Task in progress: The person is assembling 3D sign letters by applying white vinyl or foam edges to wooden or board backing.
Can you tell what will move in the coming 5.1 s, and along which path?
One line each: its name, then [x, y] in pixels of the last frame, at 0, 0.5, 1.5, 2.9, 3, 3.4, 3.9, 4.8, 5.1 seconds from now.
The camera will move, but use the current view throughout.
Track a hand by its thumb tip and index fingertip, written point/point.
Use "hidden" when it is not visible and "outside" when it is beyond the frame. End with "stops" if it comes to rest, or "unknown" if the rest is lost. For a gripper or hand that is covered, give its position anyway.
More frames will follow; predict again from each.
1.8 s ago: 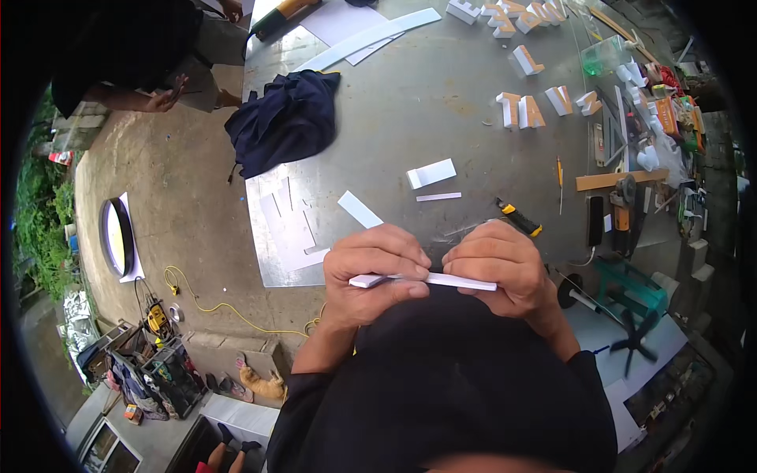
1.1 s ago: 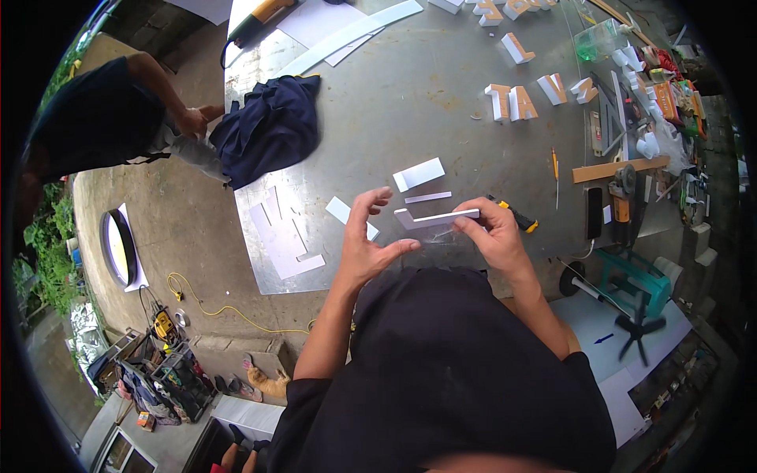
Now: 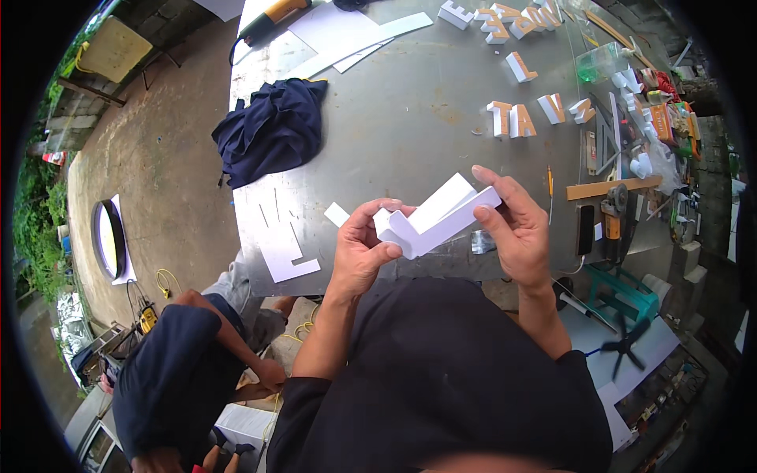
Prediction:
flat white L-shaped foam backing: [447, 228] [452, 243] [426, 265] hidden hidden [422, 207] [428, 260] [410, 300] [383, 298]
white 3D letter L with brown paper face: [433, 208] [442, 225] [423, 240] [413, 189] [412, 189] [422, 193] [423, 235] [413, 264] [411, 259]
left hand: [400, 250]/[396, 201] [400, 259]/[401, 188] [409, 286]/[384, 246] [400, 200]/[399, 180] [400, 200]/[398, 180] [404, 217]/[397, 188] [407, 279]/[394, 229] [408, 311]/[389, 262] [409, 304]/[391, 260]
right hand: [473, 212]/[473, 171] [487, 221]/[475, 187] [462, 254]/[453, 207] [433, 193]/[427, 171] [433, 192]/[427, 170] [450, 206]/[445, 180] [484, 267]/[472, 215] [448, 288]/[437, 287] [427, 301]/[421, 292]

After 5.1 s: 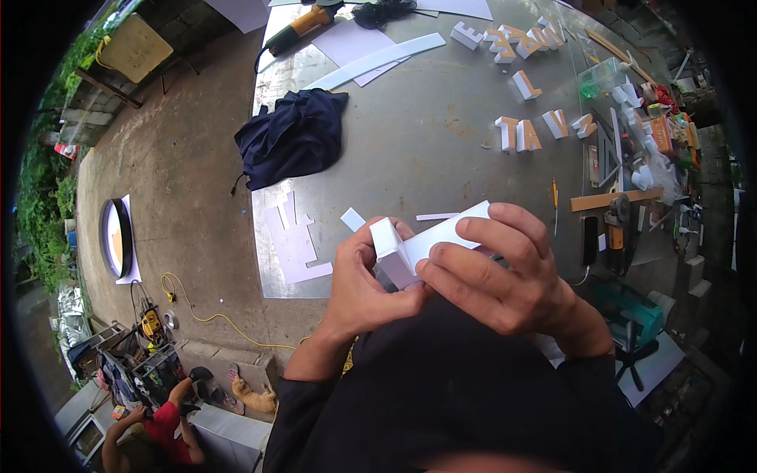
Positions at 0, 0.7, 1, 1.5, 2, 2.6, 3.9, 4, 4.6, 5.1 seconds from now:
flat white L-shaped foam backing: [405, 277] [420, 265] [408, 239] [424, 252] [465, 266] [448, 267] [408, 226] [408, 228] [409, 225] [413, 232]
white 3D letter L with brown paper face: [431, 242] [418, 243] [405, 229] [420, 233] [452, 244] [437, 247] [416, 206] stops
left hand: [428, 284]/[412, 245] [391, 281]/[399, 232] [376, 265]/[403, 225] [404, 274]/[398, 223] [428, 309]/[408, 225] [420, 315]/[426, 266] [405, 242]/[394, 221] stops
right hand: [446, 279]/[441, 268] [481, 257]/[485, 224] [516, 229]/[508, 211] [459, 268]/[470, 192] [507, 219]/[485, 191] [487, 208]/[452, 200] [418, 222]/[451, 174] [417, 226]/[453, 174] [418, 227]/[460, 172] [419, 236]/[462, 178]

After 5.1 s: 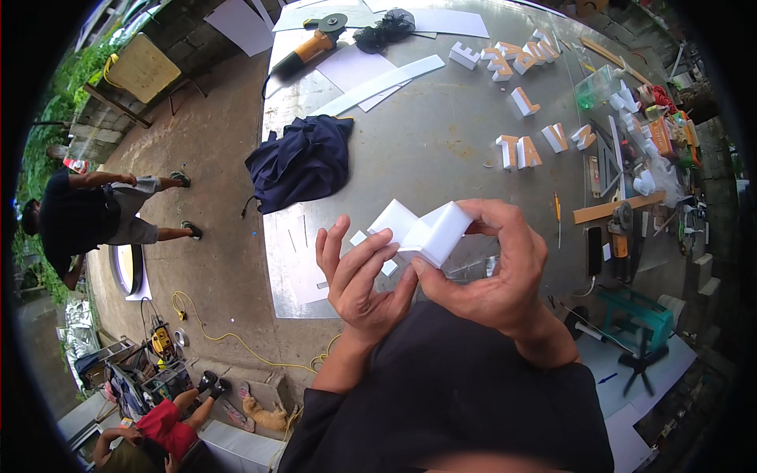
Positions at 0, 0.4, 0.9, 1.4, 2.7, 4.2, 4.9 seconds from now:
flat white L-shaped foam backing: [416, 255] [433, 269] [435, 279] [437, 277] hidden hidden hidden
white 3D letter L with brown paper face: [422, 232] [434, 242] [433, 249] [430, 246] [409, 213] [390, 287] [399, 285]
left hand: [411, 260]/[397, 245] [415, 270]/[402, 257] [418, 272]/[404, 263] [429, 274]/[419, 262] [424, 239]/[392, 225] [407, 270]/[360, 246] [396, 281]/[390, 280]
right hand: [421, 259]/[458, 205] [438, 276]/[485, 215] [443, 288]/[496, 217] [432, 280]/[482, 223] [410, 232]/[440, 187] [421, 292]/[423, 229] [471, 282]/[450, 220]

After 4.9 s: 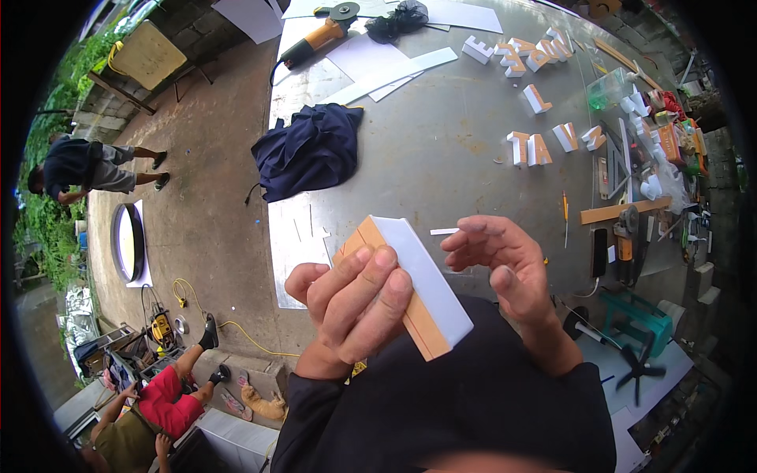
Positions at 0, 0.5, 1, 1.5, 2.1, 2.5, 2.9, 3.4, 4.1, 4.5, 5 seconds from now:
white 3D letter L with brown paper face: [412, 284] [400, 286] [444, 296] [432, 298] [404, 289] [404, 278] [404, 275] [406, 274] [414, 299] [446, 309] [459, 292]
left hand: [408, 279]/[404, 279] [441, 312]/[447, 324] [350, 325]/[381, 242] [366, 326]/[401, 273] [393, 272]/[376, 246] [380, 266]/[375, 241] [382, 263]/[376, 240] [381, 261]/[369, 238] [396, 284]/[383, 269] [419, 307]/[405, 284] [419, 289]/[415, 275]
right hand: [484, 282]/[464, 217] [438, 342]/[434, 268] [473, 345]/[453, 275] [468, 344]/[448, 277] [441, 343]/[434, 278] [434, 328]/[432, 268] [434, 324]/[434, 265] [435, 325]/[435, 263] [456, 349]/[438, 283] [499, 338]/[440, 300] [514, 312]/[447, 290]

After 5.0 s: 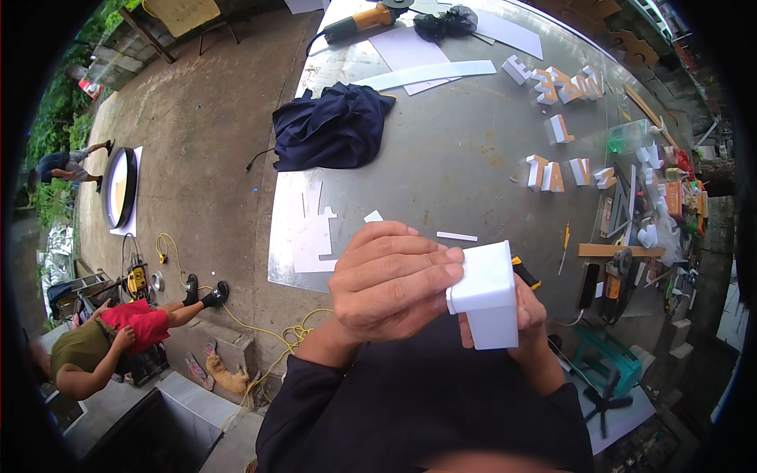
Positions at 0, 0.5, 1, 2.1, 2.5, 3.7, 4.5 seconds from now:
white 3D letter L with brown paper face: [485, 293] [493, 299] [449, 287] [452, 283] [444, 271] [460, 256] [477, 248]
left hand: [449, 283]/[455, 268] [462, 299]/[453, 249] [418, 379]/[418, 247] [432, 303]/[429, 249] [388, 274]/[407, 227] [394, 226]/[436, 225] [413, 225]/[452, 222]
right hand: [529, 321]/[466, 290] [538, 325]/[470, 289] [475, 329]/[480, 265] [473, 314]/[472, 259] [475, 331]/[495, 241] [486, 267]/[501, 233] [477, 267]/[498, 217]

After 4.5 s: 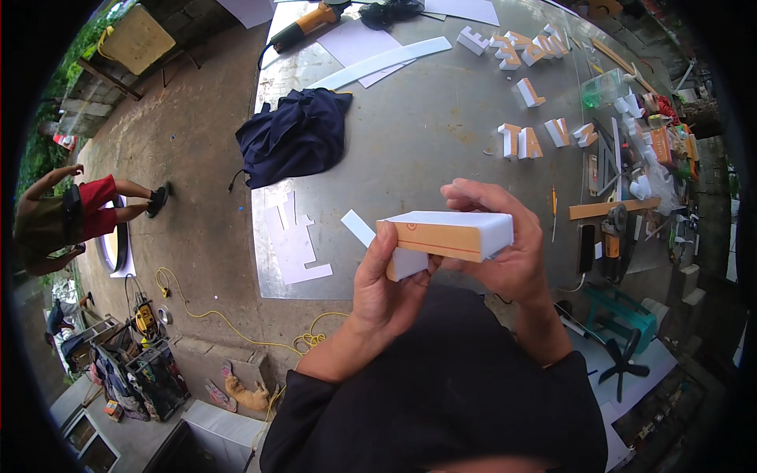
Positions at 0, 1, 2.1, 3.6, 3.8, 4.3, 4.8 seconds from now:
white 3D letter L with brown paper face: [442, 236] [417, 208] [460, 253] [428, 235] [416, 222] [425, 230] [425, 230]
left hand: [371, 225]/[416, 213] [342, 224]/[409, 201] [397, 261]/[426, 209] [375, 244]/[394, 202] [349, 214]/[384, 207] [361, 212]/[408, 212] [362, 227]/[398, 204]
right hand: [445, 257]/[457, 200] [436, 248]/[425, 233] [461, 256]/[434, 230] [451, 293]/[471, 196] [440, 278]/[460, 189] [452, 239]/[457, 200] [455, 263]/[462, 200]

